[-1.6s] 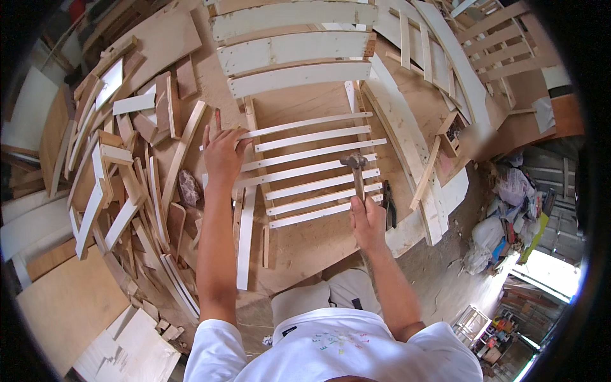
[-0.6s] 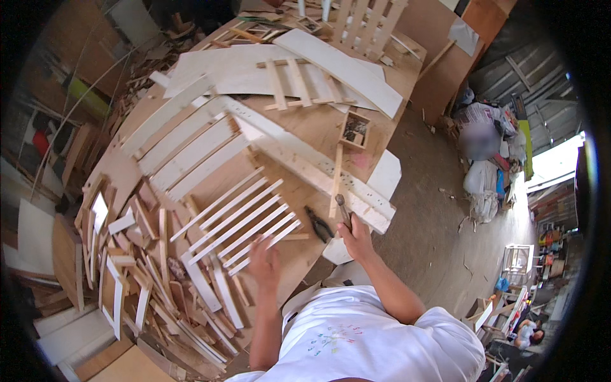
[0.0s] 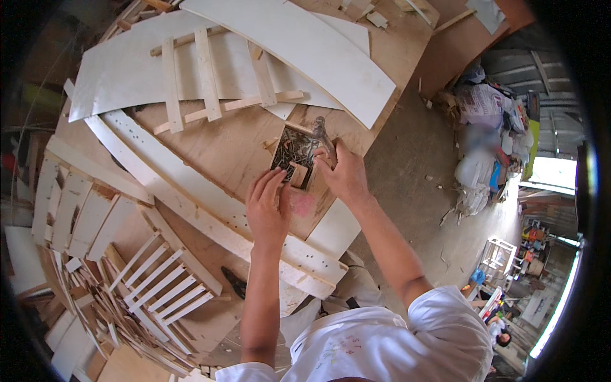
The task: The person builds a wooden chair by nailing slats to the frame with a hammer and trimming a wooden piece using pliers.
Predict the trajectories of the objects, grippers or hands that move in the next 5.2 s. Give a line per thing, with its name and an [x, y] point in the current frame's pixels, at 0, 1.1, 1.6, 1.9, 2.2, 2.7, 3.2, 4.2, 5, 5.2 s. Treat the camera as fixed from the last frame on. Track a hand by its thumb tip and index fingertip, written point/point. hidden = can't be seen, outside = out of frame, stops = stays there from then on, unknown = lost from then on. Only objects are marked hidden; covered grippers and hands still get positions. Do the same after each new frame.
metal hammer with wooden handle: [325, 139] [297, 219] [289, 220] stops
black-handled pliers: [235, 283] [235, 283] [235, 283] [235, 283] [235, 283] [235, 283] [259, 329] [232, 325] [240, 327] [241, 324]
narrow wooden strip with white edge: hidden [260, 226] [189, 333] [199, 362] [224, 369] [235, 331] [246, 311] stops
left hand: [284, 186]/[284, 173] [259, 261]/[248, 254] [198, 336]/[191, 330] [202, 368]/[186, 373] [239, 367]/[226, 362] [238, 339]/[246, 333] [250, 317]/[259, 311] stops
right hand: [318, 159]/[330, 153] [305, 233]/[307, 217] [246, 327]/[236, 312] [239, 350]/[228, 342] [247, 351]/[238, 347] [245, 278]/[245, 257] [276, 321]/[266, 308] [249, 314]/[236, 309] [256, 314]/[243, 308] [258, 311]/[242, 303]

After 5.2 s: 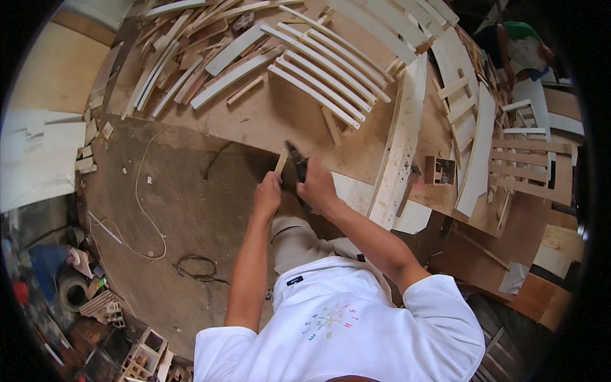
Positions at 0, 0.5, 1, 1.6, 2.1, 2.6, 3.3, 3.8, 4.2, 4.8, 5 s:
black-handled pliers: [297, 160] [286, 161] [284, 164] [313, 167] [321, 148] [277, 92] [263, 91] [253, 108] [241, 126] [236, 153] [238, 149]
narrow wooden strip with white edge: [281, 163] [279, 165] [278, 169] [274, 162] [233, 137] [221, 69] [241, 65] [243, 75] [230, 90] [235, 117] [237, 109]
left hand: [277, 168]/[277, 176] [276, 172]/[278, 179] [278, 171]/[278, 178] [271, 168]/[277, 173] [226, 104]/[256, 114] [225, 32]/[250, 64] [230, 77]/[256, 84] [224, 90]/[258, 89] [211, 107]/[242, 105] [223, 129]/[239, 123] [227, 120]/[230, 116]
right hand: [301, 177]/[310, 157] [293, 180]/[300, 166] [296, 178]/[301, 165] [306, 187]/[311, 172] [296, 172]/[300, 155] [264, 129]/[262, 110] [256, 128]/[251, 133] [248, 149]/[250, 147] [239, 160]/[242, 159] [228, 195]/[241, 181] [222, 187]/[235, 174]

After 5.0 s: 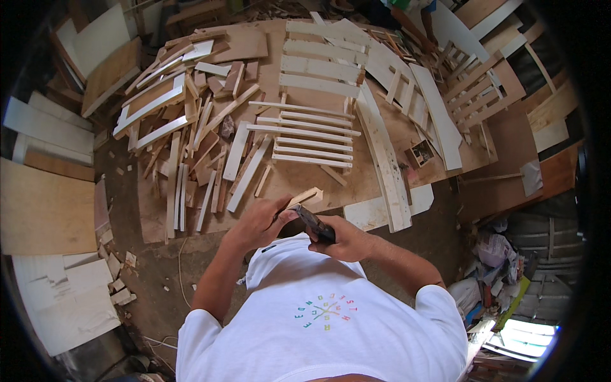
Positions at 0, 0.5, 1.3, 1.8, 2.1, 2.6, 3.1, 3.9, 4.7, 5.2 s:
black-handled pliers: [315, 224] [315, 229] [312, 205] [308, 211] [312, 216] [319, 242] [317, 243] [310, 222] [313, 160] [324, 189]
narrow wooden strip with white edge: [295, 203] [298, 205] [297, 186] [290, 189] [292, 194] [294, 215] [293, 215] [289, 198] [253, 162] [266, 174]
small metal nail: hidden hidden hidden hidden hidden [301, 229] [299, 228] [292, 209] [310, 181] [320, 166]
left hand: [297, 213]/[289, 209] [300, 216]/[290, 212] [297, 201]/[293, 180] [289, 205]/[285, 182] [290, 210]/[289, 185] [296, 230]/[299, 202] [291, 230]/[305, 202] [289, 208]/[291, 195] [254, 179]/[254, 172] [288, 171]/[291, 157]
right hand: [310, 251]/[313, 240] [311, 249]/[314, 239] [310, 216]/[311, 207] [307, 230]/[311, 221] [311, 243]/[316, 232] [319, 267]/[322, 255] [317, 274]/[323, 259] [309, 244]/[308, 240] [300, 175]/[302, 178] [310, 196]/[320, 194]

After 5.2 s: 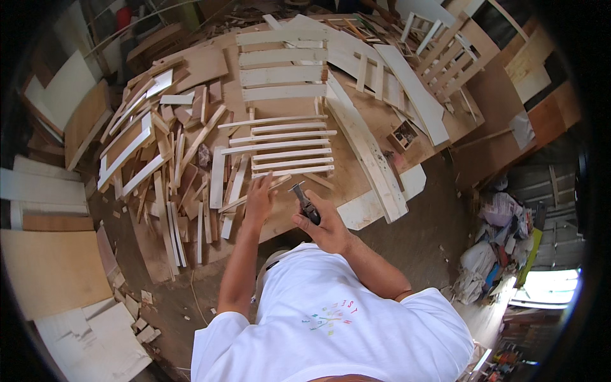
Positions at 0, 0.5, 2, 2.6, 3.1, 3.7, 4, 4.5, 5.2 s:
metal hammer with wooden handle: [392, 161] [392, 161] [392, 161] [374, 146] [286, 116] [277, 114] [265, 112] [252, 106] [251, 107]
black-handled pliers: [306, 204] [328, 214] [319, 193] stops
small metal nail: [296, 185] [317, 199] [326, 203] [278, 171] [252, 122] stops
left hand: [273, 187]/[273, 173] [309, 204]/[308, 199] [325, 206]/[322, 206] [278, 179]/[275, 172] [252, 131]/[252, 126] [254, 130]/[255, 125] stops
right hand: [292, 217]/[302, 212] [318, 225]/[319, 213] [385, 176]/[393, 167] [371, 163]/[371, 164] [297, 140]/[296, 145] [287, 139]/[286, 142] [276, 138]/[279, 139] [269, 129]/[270, 125] [270, 130]/[269, 121]

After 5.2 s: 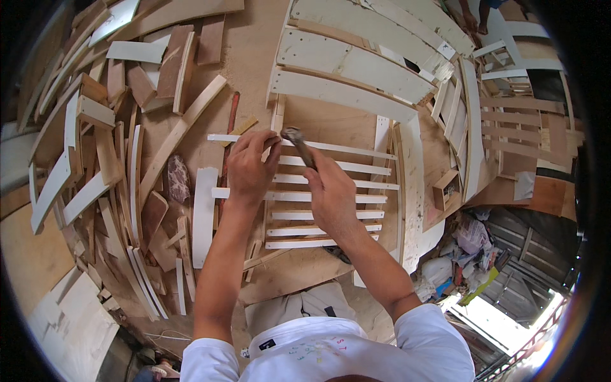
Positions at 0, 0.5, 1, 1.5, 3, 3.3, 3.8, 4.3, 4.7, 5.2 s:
metal hammer with wooden handle: [300, 146] [306, 149] [319, 148] [321, 144] [306, 159] [322, 162] [322, 160] [318, 167] [313, 174] [305, 171]
right hand: [310, 171]/[310, 147] [309, 172]/[309, 149] [314, 170]/[315, 144] [317, 172]/[316, 166] [300, 188]/[316, 163] [295, 190]/[314, 164] [297, 184]/[318, 163] [295, 197]/[322, 178] [278, 187]/[309, 175] [278, 186]/[308, 176]

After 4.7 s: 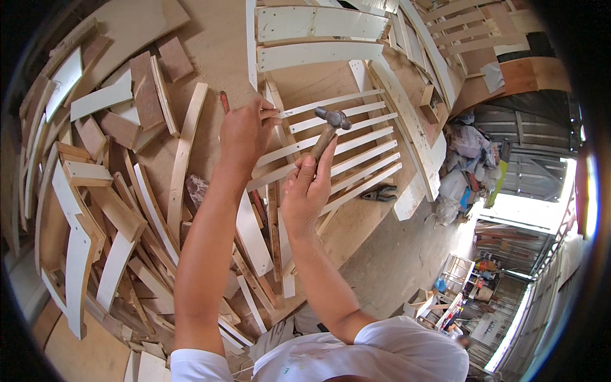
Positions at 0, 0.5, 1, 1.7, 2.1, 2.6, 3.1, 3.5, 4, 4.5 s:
metal hammer with wooden handle: [327, 131] [319, 133] [319, 129] [331, 125] [322, 129] [322, 137] [296, 130] [298, 115] [300, 134] [305, 135]
left hand: [277, 121]/[266, 112] [277, 121]/[267, 111] [277, 121]/[265, 113] [276, 119]/[266, 112] [275, 119]/[265, 112] [278, 120]/[278, 106] [271, 123]/[273, 115] stops
right hand: [304, 156]/[323, 135] [303, 156]/[321, 138] [312, 158]/[325, 136] [318, 155]/[328, 126] [306, 159]/[317, 130] [336, 145]/[330, 126] [329, 135]/[310, 128] [333, 124]/[314, 114] [328, 129]/[311, 122] [332, 129]/[317, 118]

